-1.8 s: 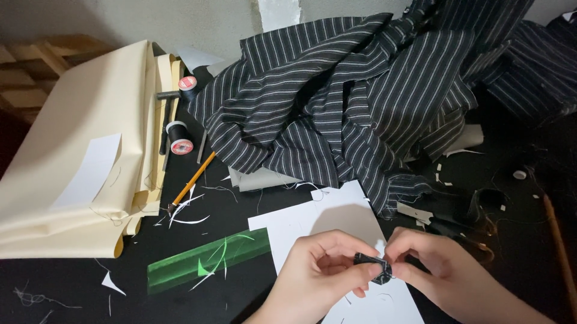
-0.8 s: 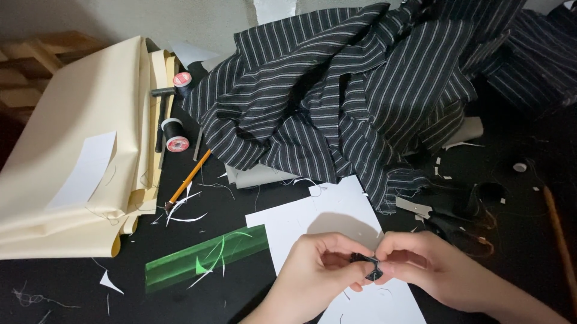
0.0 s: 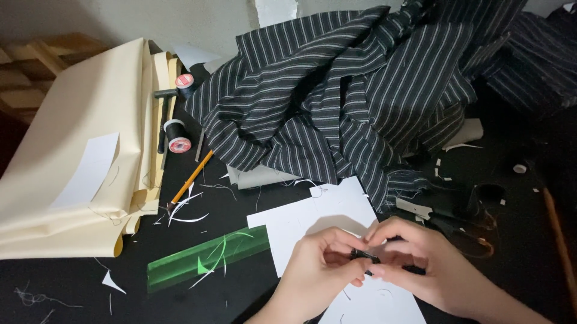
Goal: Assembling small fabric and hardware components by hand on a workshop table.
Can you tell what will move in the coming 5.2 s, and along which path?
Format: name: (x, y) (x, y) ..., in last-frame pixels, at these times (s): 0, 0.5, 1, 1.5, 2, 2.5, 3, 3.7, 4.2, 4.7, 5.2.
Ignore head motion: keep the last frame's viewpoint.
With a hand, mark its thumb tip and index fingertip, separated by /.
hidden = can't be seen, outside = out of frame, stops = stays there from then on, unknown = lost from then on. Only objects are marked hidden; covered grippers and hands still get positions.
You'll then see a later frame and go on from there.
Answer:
small black pinstriped fabric piece: (366, 260) (368, 258) (364, 242) (376, 255) (381, 260) (385, 272) (387, 271) (397, 287) (395, 283) (395, 282) (390, 278)
sewing needle with thread: (365, 241) (375, 248) (386, 256) hidden hidden hidden (392, 270) (462, 174) (397, 265) (392, 264) (386, 263)
left hand: (364, 265)/(367, 250) (370, 257)/(363, 246) (365, 246)/(357, 239) (376, 261)/(368, 255) (370, 265)/(374, 259) (381, 271)/(384, 272) (381, 273)/(384, 272) (395, 287)/(396, 277) (391, 286)/(372, 273) (390, 284)/(373, 273) (386, 281)/(378, 265)
right hand: (373, 271)/(367, 252) (491, 232)/(482, 241) (403, 247)/(381, 239) (392, 263)/(408, 280) (392, 265)/(406, 290) (396, 264)/(413, 295) (390, 284)/(410, 276) (462, 184)/(463, 202) (409, 257)/(398, 271) (403, 264)/(398, 278) (399, 265)/(390, 274)

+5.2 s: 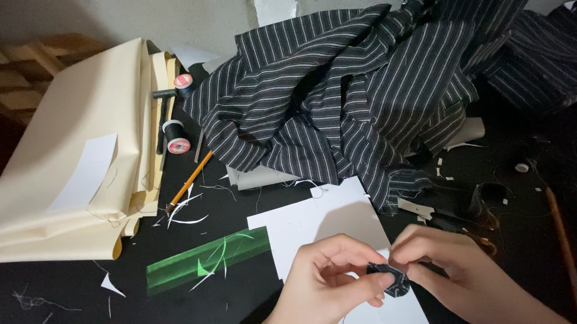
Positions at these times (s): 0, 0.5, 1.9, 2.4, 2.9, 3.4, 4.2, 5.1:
small black pinstriped fabric piece: (393, 280) (381, 277) (375, 278) (376, 272) (379, 270) (379, 259) (384, 258) (385, 261)
sewing needle with thread: (389, 265) (381, 265) (376, 270) (373, 258) hidden hidden hidden hidden
left hand: (389, 283)/(381, 266) (378, 275)/(381, 262) (374, 276)/(378, 265) (373, 269)/(374, 258) (378, 268)/(376, 257) (378, 262)/(371, 251) (375, 252)/(374, 255) (380, 263)/(371, 262)
right hand: (403, 266)/(393, 276) (390, 266)/(379, 276) (380, 274)/(392, 289) (381, 263)/(377, 263) (492, 219)/(473, 215) (399, 263)/(395, 269) (397, 255)/(390, 274) (396, 263)/(399, 282)

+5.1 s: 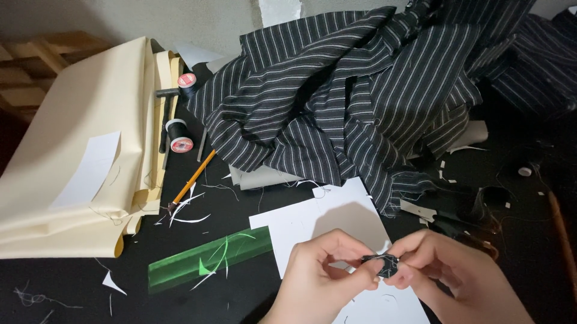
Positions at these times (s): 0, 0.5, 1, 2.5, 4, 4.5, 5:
small black pinstriped fabric piece: (385, 265) (387, 266) (391, 268) (405, 292) (397, 284) (391, 282) (380, 284)
left hand: (381, 266)/(371, 265) (378, 269)/(370, 265) (385, 276)/(371, 290) (398, 293)/(394, 285) (390, 286)/(372, 268) (384, 284)/(379, 269) (375, 280)/(360, 267)
right hand: (397, 267)/(399, 285) (397, 271)/(395, 286) (400, 274)/(409, 296) (406, 244)/(374, 271) (409, 266)/(407, 281) (399, 264)/(389, 269) (389, 274)/(371, 276)

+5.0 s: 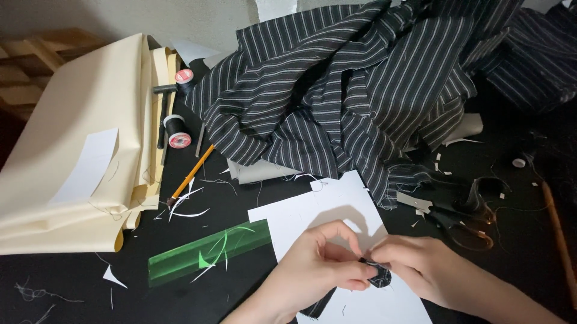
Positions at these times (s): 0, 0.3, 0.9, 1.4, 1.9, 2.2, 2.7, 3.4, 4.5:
small black pinstriped fabric piece: (379, 274) (379, 272) (377, 271) (378, 272) (380, 272) (381, 272) (380, 272) (380, 271) (374, 259)
left hand: (373, 269)/(359, 257) (375, 268)/(369, 258) (376, 268)/(374, 257) (376, 269)/(375, 259) (377, 269)/(376, 258) (378, 271)/(377, 259) (377, 270)/(377, 259) (378, 270)/(380, 256) (370, 257)/(368, 247)
right hand: (387, 265)/(370, 267) (385, 258)/(374, 267) (387, 260)/(381, 266) (380, 258)/(387, 277) (378, 260)/(382, 277) (383, 257)/(382, 279) (384, 257)/(392, 278) (380, 257)/(397, 279) (433, 274)/(427, 256)

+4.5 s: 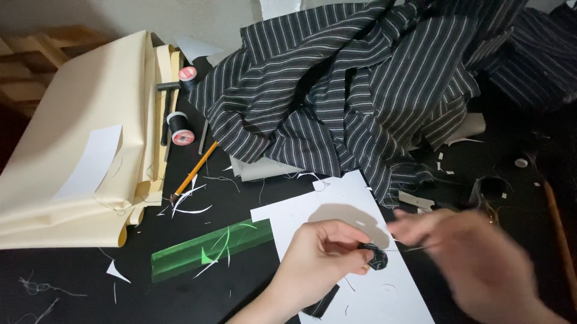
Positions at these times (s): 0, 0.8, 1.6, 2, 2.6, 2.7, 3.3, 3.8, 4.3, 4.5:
small black pinstriped fabric piece: (376, 257) (380, 251) (386, 253) (388, 251) (384, 245) (381, 241) (395, 262) (398, 269) (404, 280) (395, 264)
sewing needle with thread: hidden hidden hidden hidden (383, 250) (378, 244) hidden hidden (428, 198) (399, 240)
left hand: (372, 254)/(370, 245) (379, 256)/(370, 245) (381, 254)/(370, 257) (379, 259)/(373, 258) (376, 255)/(371, 251) (372, 248)/(367, 247) (382, 269)/(381, 264) (390, 270)/(388, 265) (396, 278)/(391, 268) (388, 262)/(389, 251)
right hand: (435, 271)/(430, 253) (403, 253)/(394, 265) (402, 259)/(409, 280) (400, 260)/(393, 281) (395, 263)/(383, 269) (402, 270)/(384, 260) (394, 268)/(392, 252) (409, 235)/(402, 247) (438, 198)/(431, 212) (411, 237)/(403, 248)

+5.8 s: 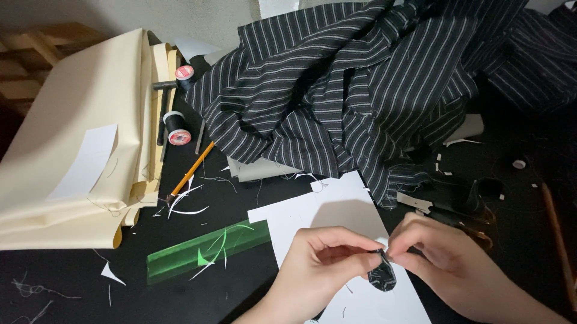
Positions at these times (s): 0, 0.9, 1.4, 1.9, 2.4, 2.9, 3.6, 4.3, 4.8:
small black pinstriped fabric piece: (381, 273) (371, 268) (375, 266) (377, 262) (368, 255) (389, 255) (359, 253) stops
sewing needle with thread: (385, 256) hidden hidden (370, 246) (397, 223) (423, 199) (362, 240) (369, 196) (375, 218)
left hand: (379, 260)/(382, 248) (369, 255)/(372, 248) (370, 255)/(375, 247) (373, 256)/(372, 240) (365, 248)/(367, 237) (373, 259)/(389, 254) (359, 247)/(346, 242) (367, 252)/(358, 244) (354, 231)/(358, 240)
right hand: (395, 254)/(388, 262) (379, 264)/(375, 271) (381, 260)/(384, 274) (379, 254)/(369, 252) (465, 218)/(443, 206) (423, 210)/(423, 193) (371, 244)/(369, 231) (377, 201)/(373, 210) (382, 220)/(381, 220)

